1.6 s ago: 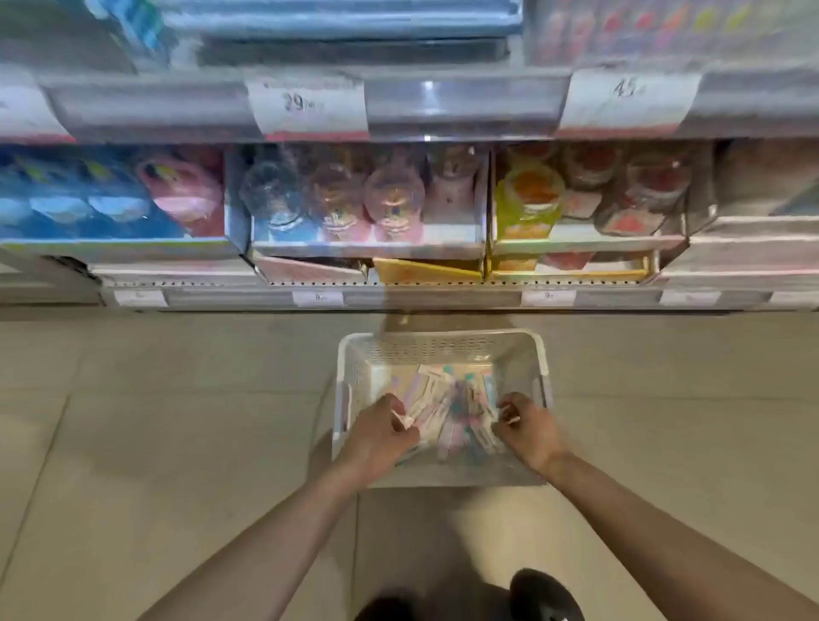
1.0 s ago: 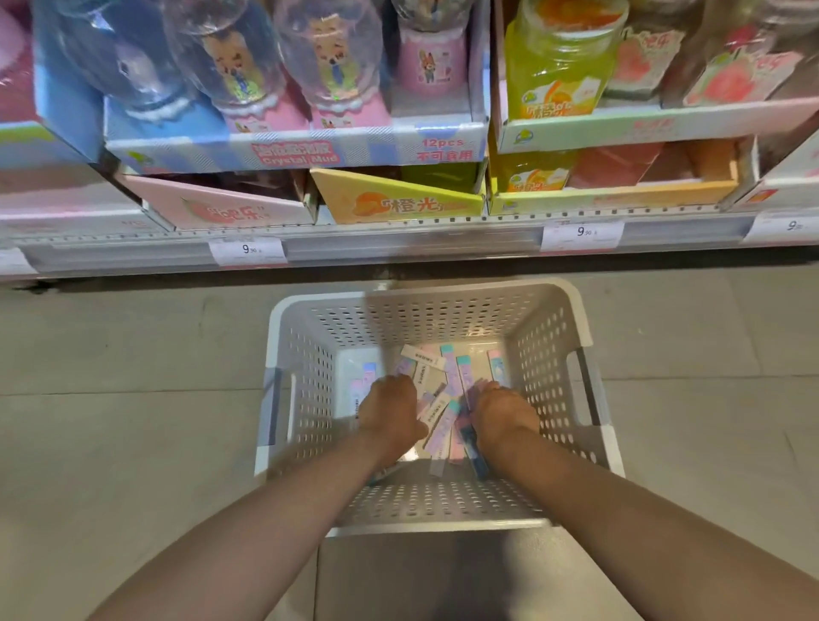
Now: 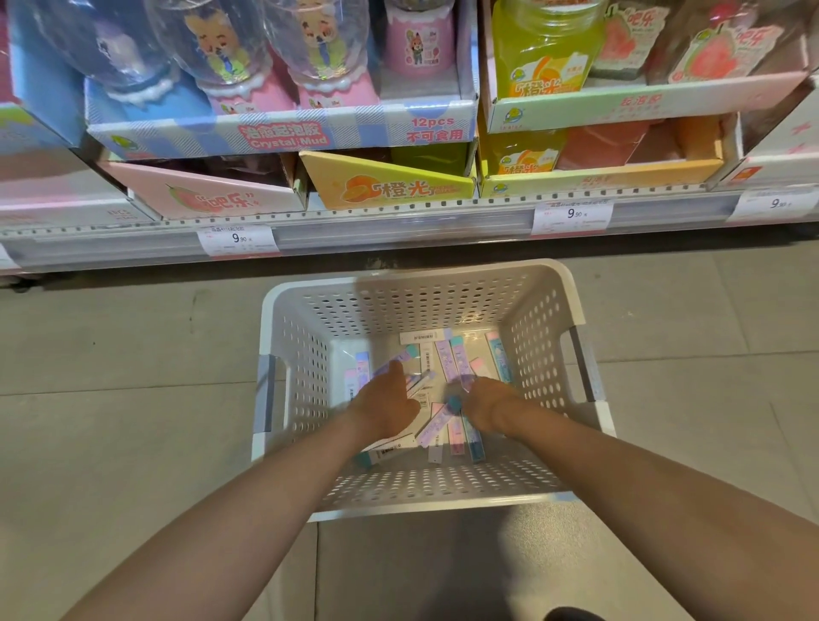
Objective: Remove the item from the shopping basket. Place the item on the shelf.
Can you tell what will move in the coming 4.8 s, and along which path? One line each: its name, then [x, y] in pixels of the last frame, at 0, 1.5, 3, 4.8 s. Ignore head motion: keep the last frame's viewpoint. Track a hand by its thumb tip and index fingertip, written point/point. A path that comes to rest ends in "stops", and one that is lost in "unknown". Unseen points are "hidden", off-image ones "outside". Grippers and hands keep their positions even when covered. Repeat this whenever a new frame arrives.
left hand: [412, 398]/[404, 371] [394, 295]/[393, 275] unknown
right hand: [468, 399]/[470, 399] [433, 285]/[465, 280] unknown

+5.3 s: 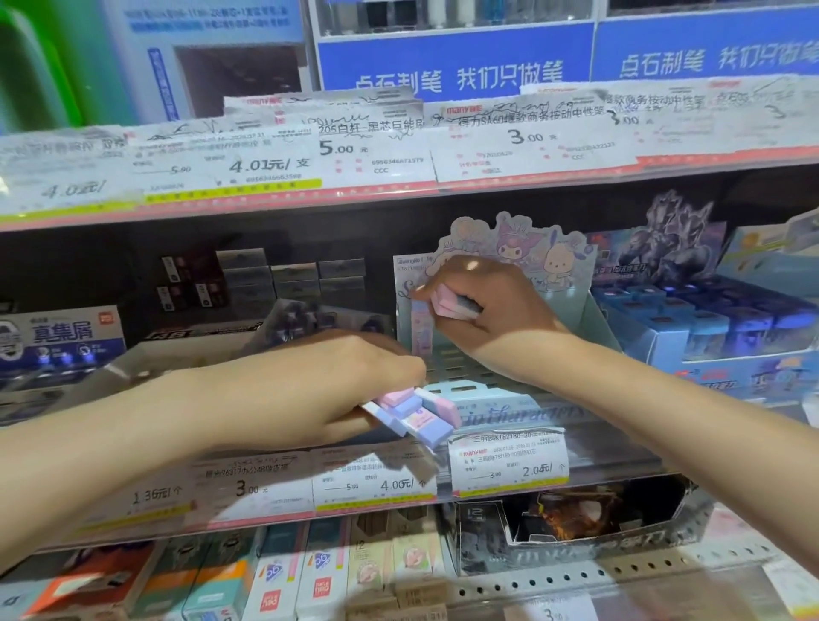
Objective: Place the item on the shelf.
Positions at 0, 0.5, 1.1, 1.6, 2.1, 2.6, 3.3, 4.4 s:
teal lead case with pink cap: [449, 306] [457, 312] [452, 355] [414, 361] [426, 339] [437, 318] [422, 319] [421, 338]
teal lead case with pink cap: [457, 300] [465, 305] [480, 352] [458, 350] [497, 327] [489, 265] [465, 286] [467, 311]
teal lead case with pink cap: hidden [443, 380] [416, 357] [391, 337] [400, 354] [417, 378] [427, 421] [427, 412]
purple and white lead case: hidden hidden [390, 327] [369, 340] [379, 353] [398, 385] hidden hidden
purple and white lead case: hidden [393, 397] [359, 348] [338, 355] [348, 366] [354, 402] [378, 434] [377, 422]
right hand: [435, 312]/[430, 313] [431, 328]/[411, 316] [431, 322]/[411, 316] [402, 323]/[378, 320] [414, 309]/[409, 329] [424, 295]/[428, 264] [407, 305]/[412, 284] [438, 316]/[403, 303]

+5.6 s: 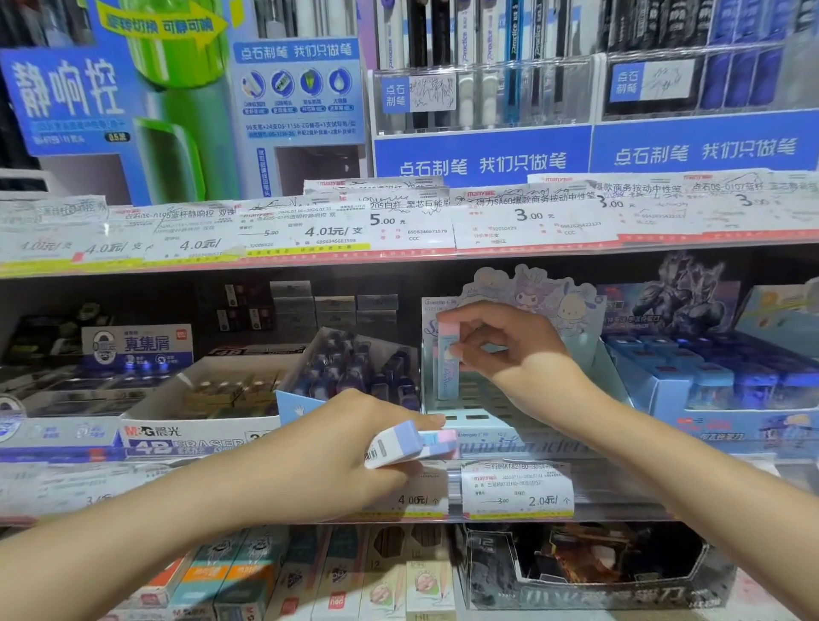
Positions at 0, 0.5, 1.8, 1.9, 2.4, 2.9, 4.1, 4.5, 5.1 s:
teal lead case with pink cap: [439, 438] [443, 429] [435, 411] [434, 400] [432, 401] [444, 377] [444, 379] [444, 383] [444, 372]
purple and white lead case: hidden hidden [421, 417] [421, 402] [404, 394] [404, 382] [418, 423] [420, 415] [448, 414]
purple and white lead case: hidden hidden hidden hidden hidden [386, 387] hidden hidden [386, 442]
purple and white lead case: [392, 446] [396, 434] [386, 416] [383, 408] [368, 398] [367, 394] [384, 423] [385, 412] [368, 426]
left hand: [423, 460]/[432, 451] [427, 447]/[403, 456] [442, 436]/[413, 435] [441, 422]/[409, 439] [440, 400]/[453, 439] [433, 382]/[450, 399] [433, 435]/[429, 427] [435, 429]/[442, 423] [447, 420]/[462, 455]
right hand: [448, 347]/[434, 325] [446, 354]/[436, 322] [457, 351]/[427, 337] [461, 358]/[432, 327] [453, 381]/[423, 354] [435, 363]/[438, 319] [439, 370]/[436, 360] [454, 357]/[432, 361] [474, 391]/[459, 387]

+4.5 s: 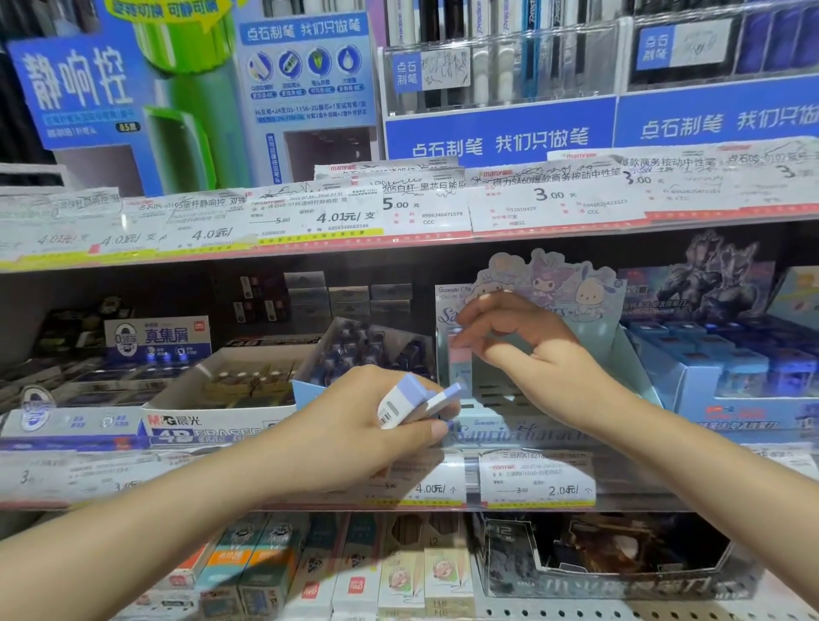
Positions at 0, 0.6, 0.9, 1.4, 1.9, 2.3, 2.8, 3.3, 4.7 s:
purple and white lead case: [436, 403] [461, 401] [460, 399] [483, 337] [462, 370] stops
purple and white lead case: hidden [402, 430] [408, 403] [417, 417] hidden hidden hidden [460, 399] [488, 338]
purple and white lead case: [401, 401] [384, 414] [384, 405] [394, 428] [410, 451] [411, 449] [419, 431] [434, 398] [431, 385]
left hand: [452, 418]/[459, 412] [465, 408]/[480, 444] [472, 425]/[440, 438] [416, 425]/[462, 405] [400, 446]/[480, 389] [392, 444]/[476, 391] [430, 427]/[460, 429] [499, 450]/[499, 444] [414, 387]/[425, 412]
right hand: [470, 345]/[448, 349] [492, 379]/[477, 375] [492, 380]/[461, 342] [490, 330]/[483, 289] [462, 367]/[446, 340] [495, 359]/[452, 352] [503, 369]/[458, 335] [457, 415]/[452, 397] [490, 322]/[482, 312]

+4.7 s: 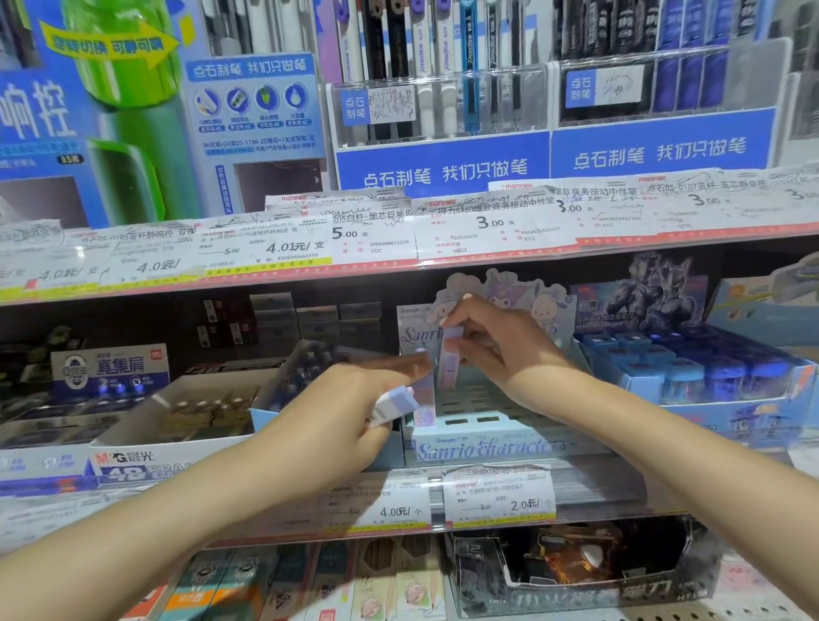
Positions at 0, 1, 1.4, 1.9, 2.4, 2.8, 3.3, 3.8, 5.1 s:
teal lead case with pink cap: hidden hidden hidden hidden hidden [416, 407] [450, 377] [453, 350] hidden
purple and white lead case: [393, 406] [380, 393] [380, 394] [379, 393] [376, 380] [351, 439] [385, 386] [391, 411] [412, 393]
left hand: [376, 409]/[387, 434] [375, 402]/[364, 427] [374, 405]/[360, 422] [376, 403]/[398, 437] [408, 402]/[429, 410] [431, 443]/[464, 441] [448, 390]/[445, 419] [408, 417]/[444, 340] [425, 402]/[444, 412]
right hand: [450, 341]/[443, 331] [458, 344]/[446, 334] [475, 344]/[433, 340] [489, 355]/[434, 344] [421, 373]/[404, 350] [434, 371]/[421, 375] [440, 375]/[435, 315] [445, 346]/[449, 317] [411, 418]/[402, 351]

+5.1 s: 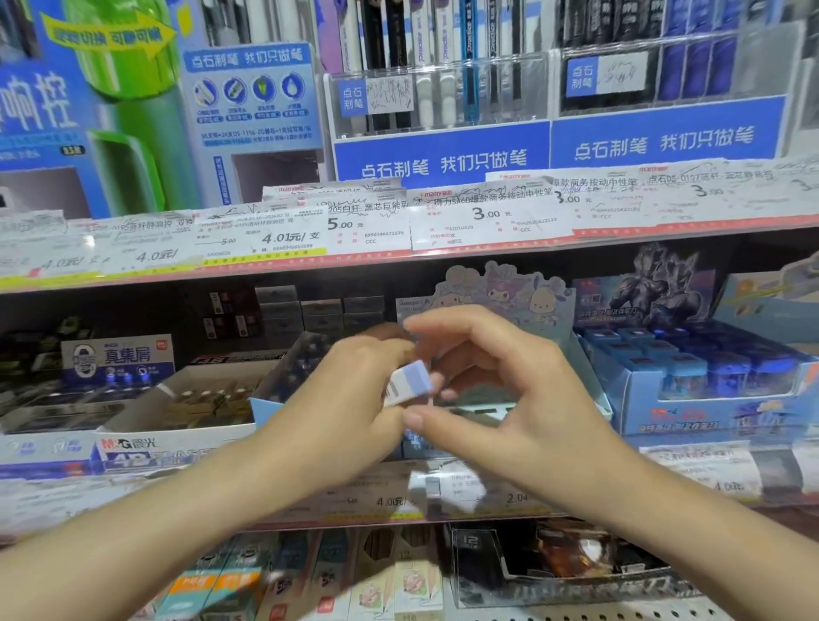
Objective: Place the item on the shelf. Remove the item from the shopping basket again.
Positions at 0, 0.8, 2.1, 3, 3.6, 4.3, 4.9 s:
purple and white lead case: [407, 384] [463, 349] [449, 372] [518, 415] hidden hidden hidden
left hand: [421, 394]/[439, 403] [449, 405]/[433, 377] [431, 479]/[448, 354] outside/[535, 597] outside outside outside
right hand: [404, 409]/[395, 342] [460, 341]/[458, 292] [452, 328]/[429, 347] [602, 579]/[597, 564] outside outside outside

